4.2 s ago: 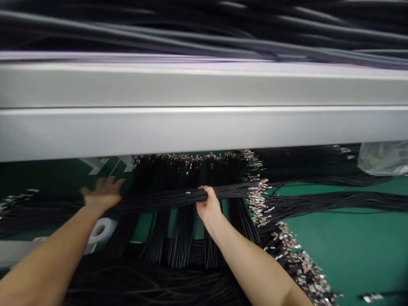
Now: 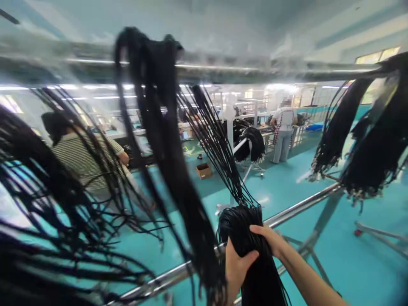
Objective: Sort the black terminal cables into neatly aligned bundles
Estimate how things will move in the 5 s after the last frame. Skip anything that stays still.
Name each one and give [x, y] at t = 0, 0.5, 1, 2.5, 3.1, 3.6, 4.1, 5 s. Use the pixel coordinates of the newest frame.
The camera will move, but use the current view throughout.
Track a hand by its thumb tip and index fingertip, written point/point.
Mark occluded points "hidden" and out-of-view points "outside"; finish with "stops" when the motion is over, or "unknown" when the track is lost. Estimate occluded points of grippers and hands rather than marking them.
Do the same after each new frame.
thick bundle of short black cables: [249, 247] [272, 248] [272, 246] [250, 254] [246, 252] [245, 253] [241, 255] [238, 261]
left hand: [259, 246]/[245, 225] [267, 240]/[261, 234] [284, 240]/[274, 233] [243, 254]/[233, 246] [243, 255]/[232, 247] [243, 256]/[231, 249] [242, 256]/[230, 251] [212, 262]/[209, 273]
right hand: [249, 228]/[243, 224] [272, 227]/[267, 223] [275, 227]/[272, 223] [286, 225]/[282, 225] unknown

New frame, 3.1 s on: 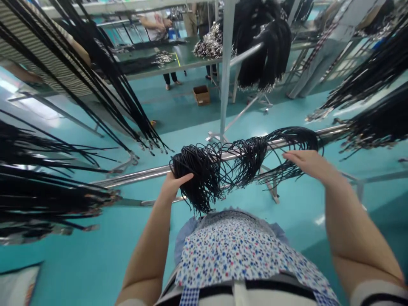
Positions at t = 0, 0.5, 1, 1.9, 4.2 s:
left hand: [193, 175]/[190, 167] [192, 175]/[188, 168] [191, 175]/[187, 169] [164, 174]/[164, 180] [163, 183]/[157, 184]

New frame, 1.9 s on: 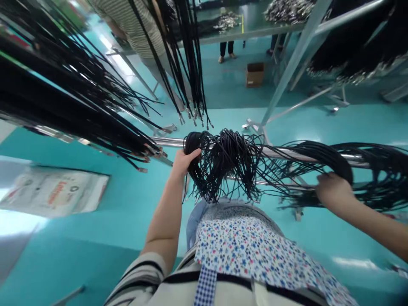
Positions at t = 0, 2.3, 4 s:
thick bundle of short black cables: [229, 162] [240, 159] [241, 164]
left hand: [199, 149]/[197, 154] [196, 156]/[191, 155] [181, 146]/[183, 151]
right hand: [320, 189]/[321, 196] [246, 174]/[248, 168] [231, 165]/[237, 167]

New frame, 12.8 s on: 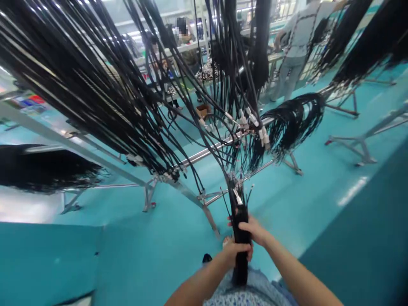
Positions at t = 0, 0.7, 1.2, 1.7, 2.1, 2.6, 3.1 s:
black cable bundle with metal terminals: [240, 231] [334, 296] outside outside [372, 301] [373, 293] [368, 285]
left hand: [250, 246]/[250, 247] outside outside outside/[386, 285] [403, 294]/[381, 270] outside/[380, 293] [394, 302]/[385, 284]
right hand: [238, 226]/[232, 217] [322, 285]/[316, 274] outside outside outside outside outside

